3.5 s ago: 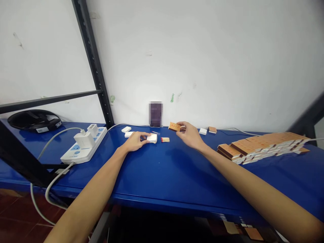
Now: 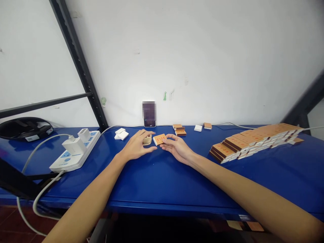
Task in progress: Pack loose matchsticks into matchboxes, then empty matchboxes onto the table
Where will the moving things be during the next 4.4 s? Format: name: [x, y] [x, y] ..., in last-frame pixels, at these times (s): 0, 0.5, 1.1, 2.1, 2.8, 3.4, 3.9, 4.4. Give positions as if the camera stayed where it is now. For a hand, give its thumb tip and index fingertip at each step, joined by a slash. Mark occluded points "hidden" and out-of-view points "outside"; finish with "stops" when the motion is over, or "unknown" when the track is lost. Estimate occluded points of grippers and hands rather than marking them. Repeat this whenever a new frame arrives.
orange matchbox sleeve: [160, 139] [161, 139] [150, 137] [177, 123] [179, 129] stops
white matchbox tray: [155, 141] [154, 138] [143, 138] [144, 139] [130, 133] [127, 134] stops
left hand: [156, 147]/[156, 134] [156, 139]/[155, 138] [144, 141]/[147, 137] [142, 144]/[143, 136] [128, 136]/[128, 131] [146, 158]/[148, 135] [146, 148]/[145, 137] [151, 146]/[153, 137]
right hand: [163, 140]/[166, 137] [164, 135]/[162, 139] [151, 141]/[152, 133] [181, 126]/[180, 122] [186, 133]/[181, 130] unknown

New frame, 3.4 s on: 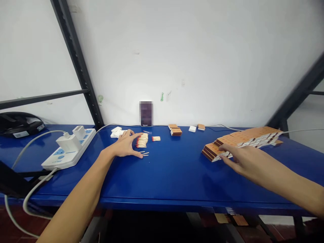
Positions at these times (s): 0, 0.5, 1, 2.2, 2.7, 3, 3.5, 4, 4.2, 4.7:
orange matchbox sleeve: [215, 148] [213, 149] hidden [152, 135] [153, 139] [149, 141] [152, 146] [176, 122] [173, 125] [173, 124]
white matchbox tray: hidden hidden hidden [144, 136] [145, 138] [142, 141] [140, 147] [139, 143] [138, 137] [124, 134]
left hand: [142, 157]/[144, 134] [142, 147]/[141, 137] [147, 144]/[149, 136] [149, 142]/[150, 131] [147, 133]/[144, 144] [146, 141]/[147, 142] [138, 151]/[140, 143] [138, 147]/[140, 140] [136, 142]/[137, 137] [123, 137]/[122, 131]

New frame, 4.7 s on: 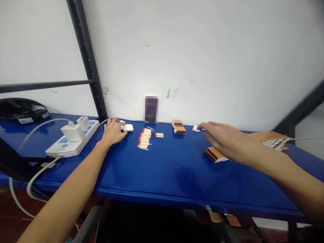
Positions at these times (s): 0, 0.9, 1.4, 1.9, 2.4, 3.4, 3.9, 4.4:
white matchbox tray: [128, 128] [125, 127] [122, 129] [122, 129] [122, 129] [122, 129] hidden hidden
orange matchbox sleeve: [216, 152] [205, 145] [166, 133] [154, 131] [155, 128] [147, 128] [149, 135] [161, 136]
white matchbox tray: hidden hidden [160, 135] [150, 131] [155, 123] [142, 129] [142, 134] [145, 136]
left hand: [127, 131]/[126, 125] [129, 129]/[127, 124] [152, 139]/[156, 126] [155, 137]/[157, 126] [157, 133]/[157, 122] [150, 133]/[152, 122] [145, 138]/[145, 133] [144, 140]/[144, 134]
right hand: [204, 135]/[196, 132] [205, 151]/[195, 146] [161, 137]/[163, 127] [155, 133]/[155, 133] [156, 131]/[155, 131] [150, 127]/[152, 127] [151, 135]/[155, 130] [165, 137]/[165, 133]

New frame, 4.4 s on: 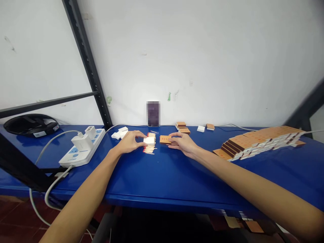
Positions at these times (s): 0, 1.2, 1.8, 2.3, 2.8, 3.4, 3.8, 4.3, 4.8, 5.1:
orange matchbox sleeve: [166, 139] [182, 123] stops
white matchbox tray: [149, 140] [130, 130] [123, 130] stops
orange matchbox sleeve: [242, 140] [242, 140] [243, 137] [185, 140] [163, 137] [164, 135] [162, 134] [174, 133] [167, 137] [165, 137]
white matchbox tray: hidden hidden hidden [185, 148] [160, 141] [157, 140] [155, 139] [157, 137] [158, 136] [158, 140]
left hand: [149, 144]/[148, 139] [130, 132]/[129, 129] [127, 130]/[126, 127] [138, 132]/[147, 130] [159, 146]/[163, 135] [163, 142]/[163, 133] [162, 140]/[162, 130] [161, 141]/[160, 131] [150, 133]/[155, 138] [153, 140]/[159, 135]
right hand: [169, 141]/[169, 137] [206, 130]/[199, 123] [239, 153]/[224, 140] [182, 142]/[179, 136] [165, 135]/[168, 135] [166, 133]/[170, 135] [162, 136]/[166, 136] [172, 127]/[172, 129] [165, 136]/[171, 135] [164, 136]/[163, 134]

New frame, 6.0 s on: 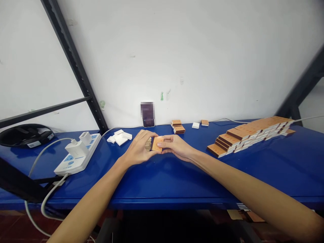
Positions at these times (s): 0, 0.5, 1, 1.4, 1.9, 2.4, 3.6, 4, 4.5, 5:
orange matchbox sleeve: [158, 144] [158, 143] [159, 145] [164, 137] [163, 138] [150, 145] [178, 125] stops
white matchbox tray: hidden hidden [163, 136] [164, 132] [157, 141] [142, 144] [143, 150] [138, 143] [126, 140] [125, 139]
orange matchbox sleeve: [216, 150] [216, 150] [216, 150] [216, 150] [216, 150] [216, 150] [216, 150] [216, 150] [206, 152] [180, 152]
left hand: [161, 152]/[159, 137] [154, 149]/[160, 132] [155, 150]/[158, 136] [158, 152]/[158, 129] [157, 148]/[154, 133] [144, 149]/[145, 141] [143, 156]/[141, 147] [139, 147]/[137, 142] [136, 149]/[136, 135] [145, 162]/[152, 141]
right hand: [157, 144]/[155, 142] [158, 143]/[155, 139] [158, 147]/[153, 143] [162, 141]/[157, 136] [165, 140]/[159, 138] [149, 145]/[148, 143] [184, 127]/[180, 123] [200, 139]/[189, 136] [208, 155]/[195, 153] [181, 159]/[172, 148]

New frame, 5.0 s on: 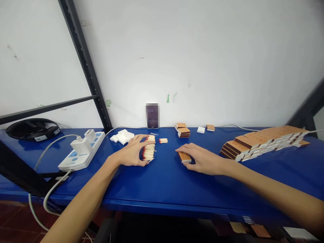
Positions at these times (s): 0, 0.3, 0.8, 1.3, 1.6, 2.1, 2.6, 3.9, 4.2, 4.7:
orange matchbox sleeve: [184, 156] [180, 156] [165, 148] [165, 143] [157, 142] [153, 139] [151, 143] [181, 125] [182, 123] [182, 123]
white matchbox tray: [186, 161] [178, 161] [168, 153] [156, 144] [149, 139] [147, 140] [144, 143] [148, 146] [148, 145] [131, 130]
left hand: [148, 164]/[156, 143] [149, 159]/[152, 142] [162, 156]/[164, 145] [159, 148]/[161, 141] [150, 135]/[150, 145] [147, 142]/[150, 137] [144, 147]/[146, 141] [145, 150]/[147, 143] [145, 149]/[146, 142] [131, 135]/[130, 129]
right hand: [186, 163]/[176, 152] [182, 163]/[173, 151] [171, 147]/[161, 142] [168, 146]/[163, 137] [164, 136]/[161, 145] [154, 142]/[155, 142] [153, 148]/[152, 143] [187, 127]/[183, 125] [185, 126]/[182, 122] [202, 113]/[196, 108]

